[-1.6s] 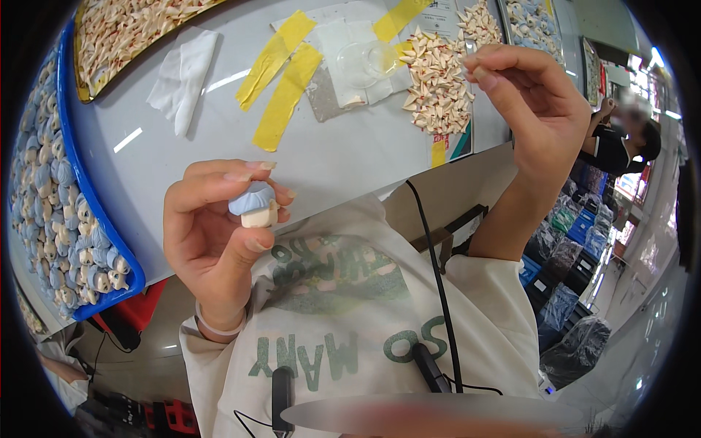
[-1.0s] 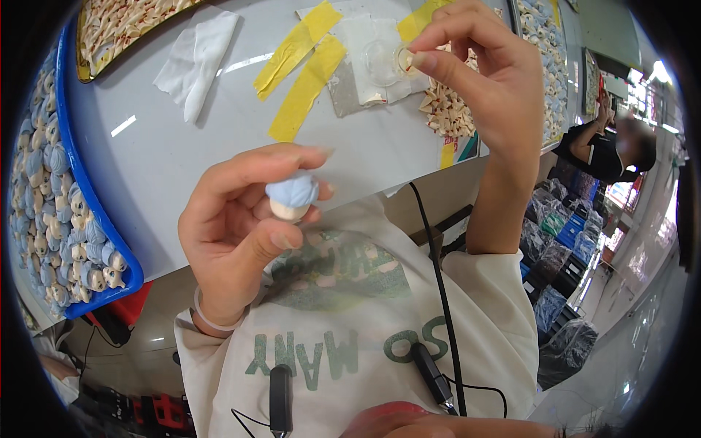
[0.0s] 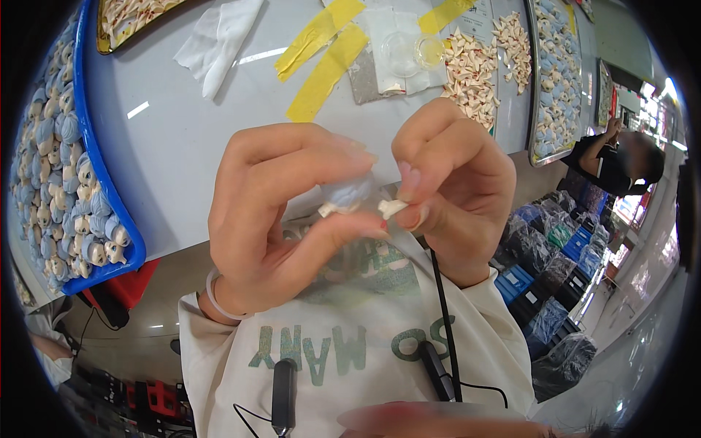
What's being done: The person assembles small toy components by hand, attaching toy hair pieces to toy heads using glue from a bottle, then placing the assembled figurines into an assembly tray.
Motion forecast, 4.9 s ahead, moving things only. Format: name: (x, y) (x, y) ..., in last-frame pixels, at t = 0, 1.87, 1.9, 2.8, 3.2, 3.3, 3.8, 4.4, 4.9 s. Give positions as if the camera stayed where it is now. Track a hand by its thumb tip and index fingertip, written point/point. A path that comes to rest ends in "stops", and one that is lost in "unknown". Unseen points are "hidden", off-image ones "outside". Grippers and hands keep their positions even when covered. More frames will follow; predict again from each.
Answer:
blue-haired toy head: (348, 194) (273, 149) (275, 149) (433, 187) (466, 157) (466, 152) (419, 172) (330, 154) (357, 176)
cream pointed toy ear: (391, 207) (236, 150) (238, 150) hidden hidden hidden hidden hidden hidden
cream pointed toy ear: hidden (501, 83) (500, 81) (473, 150) (497, 140) (506, 131) (490, 92) (442, 49) (382, 184)
cream pointed toy ear: hidden hidden hidden hidden hidden (483, 129) (446, 146) stops
left hand: (376, 234)/(344, 158) (180, 184)/(266, 99) (188, 180)/(263, 98) (448, 237)/(454, 123) (474, 183)/(484, 132) (465, 173)/(479, 130) (430, 198)/(396, 129) (309, 181)/(325, 105) (354, 220)/(341, 126)
right hand: (391, 233)/(415, 190) (509, 95)/(517, 83) (508, 91)/(515, 77) (480, 152)/(489, 143) (499, 138)/(508, 130) (508, 129)/(516, 122) (498, 94)/(507, 84) (471, 55)/(476, 42) (408, 176)/(412, 166)

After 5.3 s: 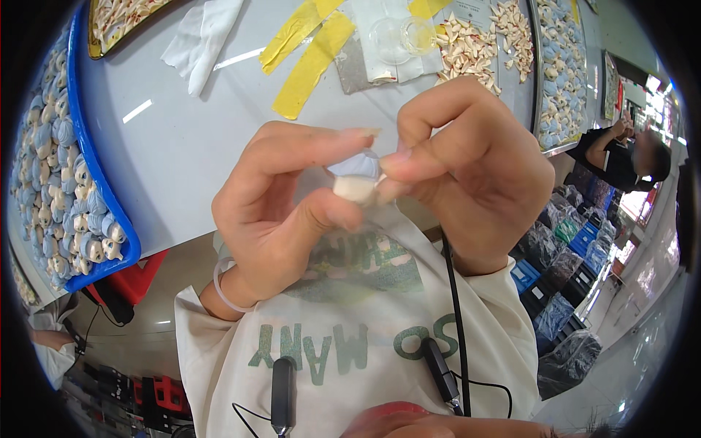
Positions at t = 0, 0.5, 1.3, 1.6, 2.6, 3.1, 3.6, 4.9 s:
blue-haired toy head: (355, 177) (373, 198) (372, 179) (579, 128) hidden hidden hidden hidden
blue-haired toy head: hidden hidden hidden hidden hidden hidden (53, 260) (246, 141)
cream pointed toy ear: (381, 180) (396, 202) hidden hidden hidden hidden hidden hidden
left hand: (362, 221)/(346, 136) (376, 239)/(367, 162) (363, 204)/(347, 131) (50, 262)/(34, 211) (72, 249)/(53, 223) (48, 226)/(37, 230) (59, 248)/(46, 241) (231, 177)/(234, 103)
right hand: (381, 177)/(403, 161) (383, 211)/(416, 181) (385, 199)/(387, 144) (565, 130)/(576, 110) (502, 95)/(505, 90) (512, 85)/(514, 79) (518, 79)/(519, 73) (535, 108)/(530, 94)

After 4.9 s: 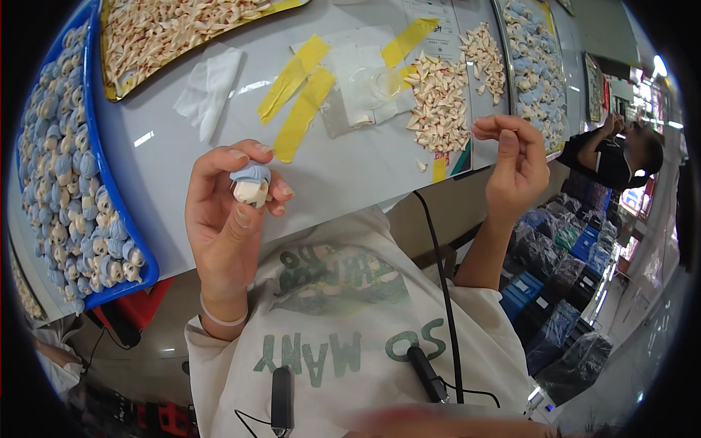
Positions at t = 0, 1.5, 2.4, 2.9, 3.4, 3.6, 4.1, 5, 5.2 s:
blue-haired toy head: (251, 185) (311, 203) (294, 205) (277, 188) (262, 191) (269, 191) (273, 200) (287, 197) (294, 195)
cream pointed toy ear: hidden (354, 211) (313, 200) (293, 184) (278, 185) (286, 187) (296, 203) (310, 197) (316, 196)
cream pointed toy ear: hidden hidden hidden hidden (511, 74) (504, 103) (467, 145) (440, 169) (451, 170)
left hand: (241, 214)/(239, 153) (311, 242)/(299, 167) (309, 242)/(274, 177) (294, 219)/(257, 165) (278, 220)/(243, 168) (285, 223)/(249, 166) (276, 240)/(261, 173) (296, 223)/(282, 178) (301, 214)/(295, 172)
right hand: (504, 128)/(498, 115) (356, 216)/(372, 184) (492, 97)/(497, 88) (485, 72)/(488, 68) (517, 80)/(517, 66) (510, 111)/(514, 95) (467, 142)/(480, 132) (444, 175)/(445, 168) (455, 169)/(445, 162)

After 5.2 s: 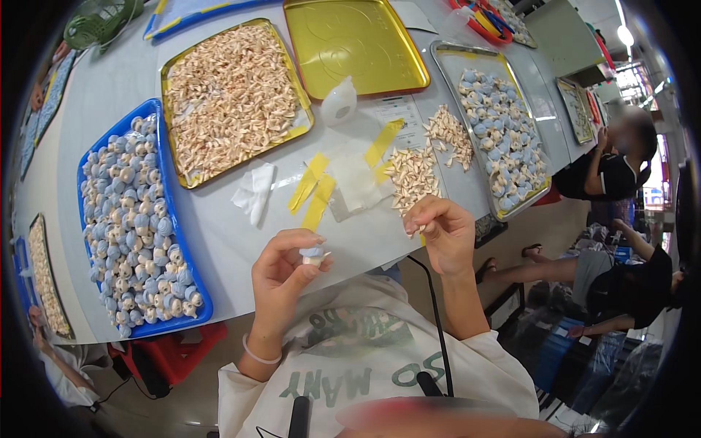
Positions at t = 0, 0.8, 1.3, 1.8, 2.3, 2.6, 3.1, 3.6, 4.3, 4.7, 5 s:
blue-haired toy head: (312, 255) (309, 259) (311, 257) (308, 263) (312, 256) (317, 260) (341, 280) (356, 275) (495, 174) stops
cream pointed toy ear: (326, 255) (325, 260) (326, 251) (295, 260) (298, 259) (305, 268) (337, 291) hidden hidden hidden hidden
cream pointed toy ear: (422, 228) (415, 215) (411, 206) (376, 174) (378, 180) (386, 207) (347, 280) hidden hidden hidden hidden
left hand: (317, 267)/(312, 241) (314, 276)/(306, 245) (313, 275)/(308, 249) (310, 286)/(307, 249) (313, 278)/(311, 239) (322, 284)/(314, 241) (345, 292)/(336, 266) (354, 279)/(350, 258) (138, 287)/(122, 275) (146, 297)/(134, 279) (167, 299)/(157, 280)
right hand: (423, 226)/(418, 223) (401, 221)/(399, 218) (415, 206)/(420, 198) (384, 169)/(386, 160) (386, 177)/(384, 164) (375, 208)/(385, 193) (346, 279)/(361, 269) (359, 282)/(373, 242) (494, 174)/(491, 161) (502, 180)/(500, 167) (501, 179)/(500, 166)

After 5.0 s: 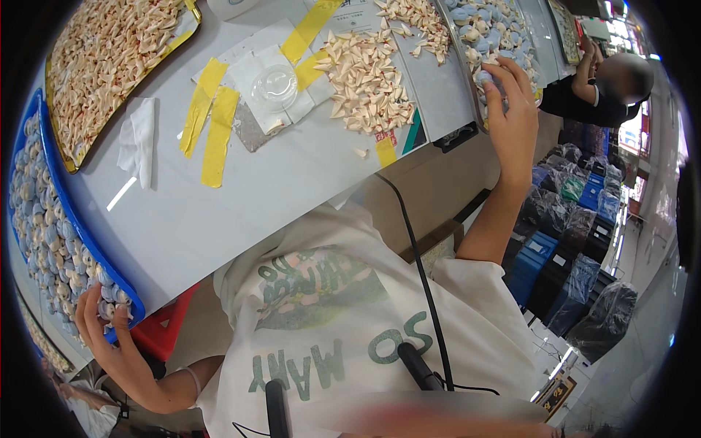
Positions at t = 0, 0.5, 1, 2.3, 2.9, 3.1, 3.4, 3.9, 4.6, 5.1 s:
blue-haired toy head: (106, 310) (88, 317) (189, 249) (260, 211) (252, 209) (252, 210) (243, 213) (232, 215) (205, 208) (229, 225)
cream pointed toy ear: hidden hidden hidden (442, 34) (472, 43) (467, 87) (441, 95) (345, 73) (281, 89) (258, 227)
left hand: (105, 306)/(91, 288) (87, 307)/(81, 297) (210, 261)/(184, 248) (277, 226)/(266, 205) (269, 226)/(259, 203) (265, 228)/(256, 204) (257, 230)/(242, 192) (246, 243)/(230, 194) (209, 236)/(199, 174) (226, 254)/(216, 187)
right hand: (492, 86)/(491, 70) (400, 46)/(400, 32) (393, 53)/(397, 42) (457, 39)/(451, 27) (474, 44)/(468, 31) (472, 84)/(461, 71) (451, 99)/(447, 85) (346, 71)/(351, 58) (299, 74)/(289, 65) (263, 231)/(267, 202)

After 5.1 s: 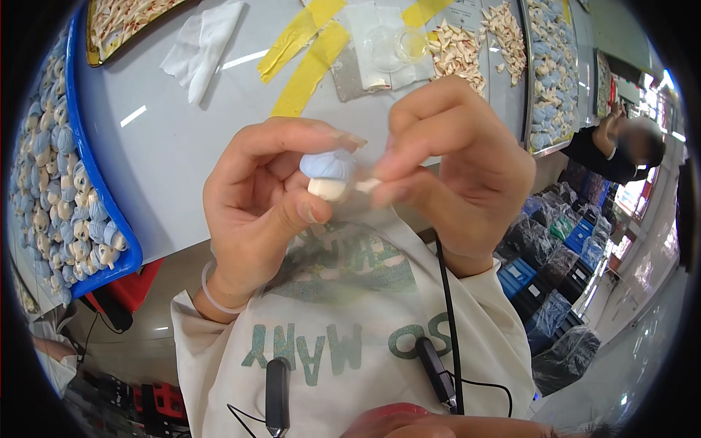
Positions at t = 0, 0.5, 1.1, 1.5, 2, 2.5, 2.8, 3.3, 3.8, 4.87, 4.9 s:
blue-haired toy head: (329, 174) (342, 193) (300, 154) (299, 154) (299, 157) (296, 162) (307, 174) (304, 157) (322, 184) hidden hidden
cream pointed toy ear: (367, 185) (364, 185) (321, 150) (320, 152) (324, 155) (324, 173) (342, 175) (318, 180) (298, 185) hidden hidden
cream pointed toy ear: hidden hidden (495, 66) (514, 106) (492, 123) (489, 97) (454, 55) (424, 48) (368, 194) hidden hidden
left hand: (323, 209)/(314, 123) (352, 226)/(330, 165) (313, 190)/(277, 127) (307, 191)/(277, 125) (305, 193)/(278, 124) (281, 199)/(282, 122) (296, 200)/(293, 123) (303, 186)/(306, 113) (346, 218)/(329, 150) (353, 198)/(360, 178) (352, 196)/(362, 179)
right hand: (368, 191)/(392, 160) (369, 195)/(386, 184) (504, 69)/(508, 58) (515, 110)/(514, 91) (488, 130)/(495, 112) (490, 96)/(496, 82) (466, 55)/(473, 40) (439, 41)/(445, 23) (371, 192)/(404, 159) (378, 192)/(383, 159) (377, 195)/(382, 150)

